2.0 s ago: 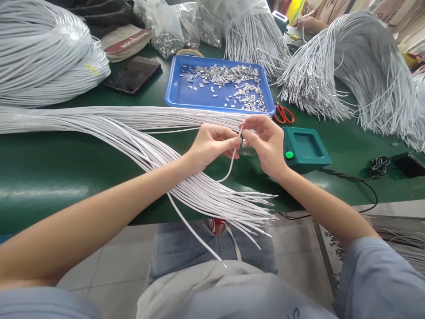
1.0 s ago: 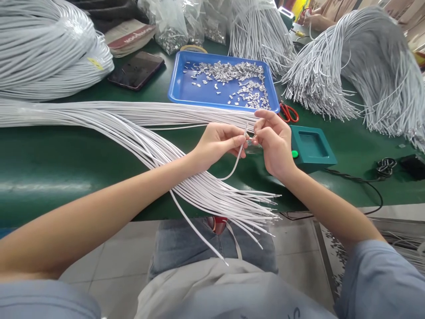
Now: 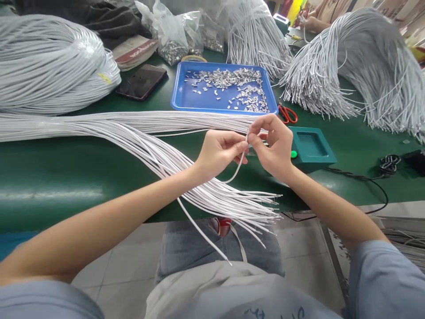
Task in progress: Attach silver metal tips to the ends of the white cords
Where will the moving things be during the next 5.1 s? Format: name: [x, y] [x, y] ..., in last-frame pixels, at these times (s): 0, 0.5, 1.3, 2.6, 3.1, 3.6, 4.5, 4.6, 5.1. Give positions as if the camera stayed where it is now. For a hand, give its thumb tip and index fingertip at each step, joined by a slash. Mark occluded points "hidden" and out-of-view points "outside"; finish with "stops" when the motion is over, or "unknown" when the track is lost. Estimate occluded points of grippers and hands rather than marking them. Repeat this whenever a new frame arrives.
white cord: [239, 166] [234, 160] [237, 159] [238, 164] [237, 163] [229, 162] [238, 168] stops
left hand: [255, 141]/[246, 149] [246, 134]/[244, 139] [262, 138]/[252, 144] [259, 139]/[252, 142] [258, 138]/[251, 140] [240, 139]/[240, 144] [248, 151]/[249, 140] stops
right hand: [245, 134]/[253, 129] [253, 129]/[251, 117] [255, 131]/[244, 115] [247, 127]/[252, 136] [246, 125]/[247, 133] [244, 145]/[250, 148] [262, 149]/[266, 149] [262, 149]/[267, 149] [262, 150]/[271, 151]

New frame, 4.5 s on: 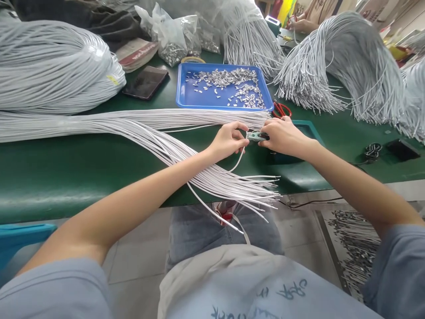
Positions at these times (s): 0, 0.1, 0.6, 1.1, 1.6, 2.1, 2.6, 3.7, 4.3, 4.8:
white cord: [240, 159] [240, 159] [240, 160] [240, 160] [239, 160] [244, 161] [214, 158] [216, 128] hidden hidden
white cord: hidden hidden hidden hidden hidden hidden hidden hidden [233, 131] [224, 165]
left hand: [249, 142]/[249, 133] [249, 143]/[249, 133] [249, 143]/[249, 135] [249, 144]/[250, 135] [248, 144]/[248, 135] [255, 155]/[259, 139] [250, 161]/[241, 164] [214, 128]/[211, 134] [223, 121]/[224, 132] [249, 130]/[241, 148]

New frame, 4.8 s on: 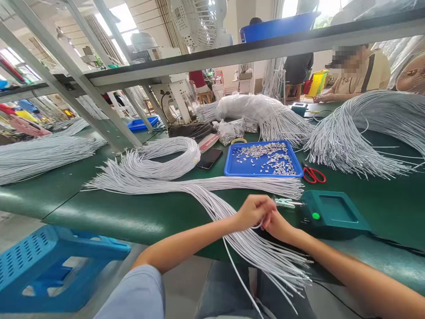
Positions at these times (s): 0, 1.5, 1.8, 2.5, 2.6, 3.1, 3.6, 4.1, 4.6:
white cord: [258, 225] [267, 218] [267, 218] [266, 214] [266, 213] stops
left hand: [275, 203]/[272, 213] [273, 204]/[272, 204] [274, 204]/[272, 205] [273, 199]/[271, 200] [271, 195]/[269, 197] [272, 198]/[270, 203] [270, 197]/[271, 200] [270, 197]/[270, 201] [273, 200]/[270, 206]
right hand: [258, 217]/[258, 225] [272, 198]/[268, 196] [272, 195]/[270, 191] [272, 196]/[273, 189] [274, 196]/[273, 189] [271, 197]/[267, 186] [273, 194]/[269, 196] [273, 194]/[267, 192] [270, 195]/[270, 189]

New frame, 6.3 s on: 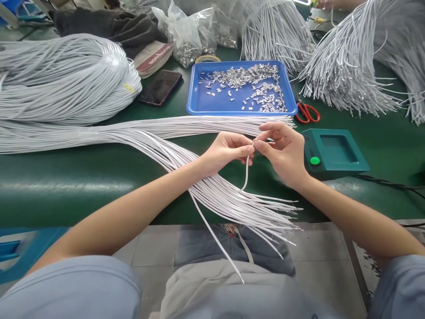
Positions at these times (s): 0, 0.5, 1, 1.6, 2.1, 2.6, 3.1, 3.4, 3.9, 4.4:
white cord: [247, 171] [248, 171] [249, 174] [248, 170] [243, 168] [250, 174] [253, 172] stops
left hand: [261, 149]/[255, 154] [263, 151]/[255, 151] [264, 153]/[255, 156] [261, 145]/[253, 150] [255, 144]/[252, 152] [252, 150]/[254, 153] [267, 153]/[270, 141] [265, 152]/[266, 141] [264, 152]/[263, 145] [262, 153]/[261, 144]
right hand: [251, 144]/[257, 132] [253, 140]/[256, 131] [255, 143]/[261, 139] [260, 139]/[262, 133] [255, 139]/[245, 139] [253, 144]/[255, 149] [281, 147]/[276, 139] [278, 153]/[276, 145] [284, 148]/[282, 150] [288, 129]/[283, 140]

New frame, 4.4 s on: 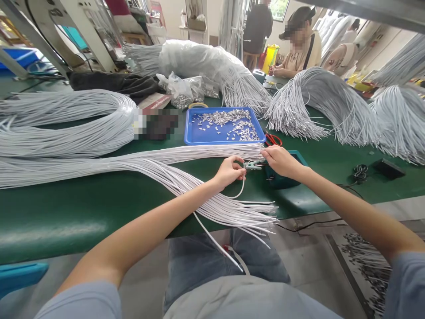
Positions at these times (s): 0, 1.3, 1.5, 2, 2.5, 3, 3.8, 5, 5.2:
white cord: [243, 185] [213, 180] [203, 156] [202, 152] hidden hidden hidden hidden hidden
white cord: hidden hidden hidden hidden [267, 233] [232, 185] [235, 188] stops
left hand: [246, 170]/[244, 163] [246, 174]/[238, 178] [212, 158]/[213, 162] [204, 153]/[202, 154] [272, 235]/[261, 231] [244, 171]/[238, 170] [248, 174]/[239, 176] stops
right hand: [261, 151]/[260, 159] [229, 187]/[226, 194] [229, 190]/[223, 194] [229, 189]/[223, 193] [230, 187]/[224, 192] [242, 166]/[238, 159] [241, 165]/[240, 158] [241, 165]/[239, 165] [240, 166]/[243, 169]

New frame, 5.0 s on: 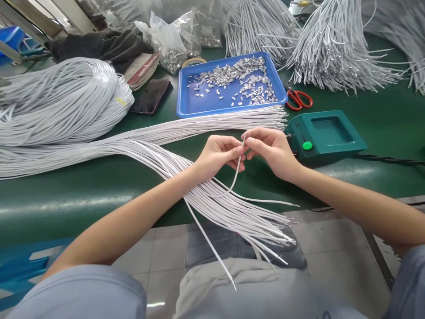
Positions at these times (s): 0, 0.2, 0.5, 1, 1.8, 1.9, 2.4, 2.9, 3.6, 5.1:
left hand: [252, 150]/[245, 154] [252, 151]/[246, 156] [252, 150]/[246, 155] [253, 153]/[247, 157] [248, 144]/[248, 149] [249, 148]/[249, 151] [253, 155]/[245, 155] [253, 157]/[244, 156] [255, 160]/[242, 156] [250, 149]/[247, 154]
right hand: [244, 141]/[243, 142] [243, 143]/[248, 148] [248, 144]/[252, 149] [245, 144]/[247, 151] [256, 139]/[255, 141] [252, 141]/[250, 133] [246, 145]/[239, 132] [246, 145]/[242, 139] [245, 143]/[247, 148] [252, 139]/[238, 134]

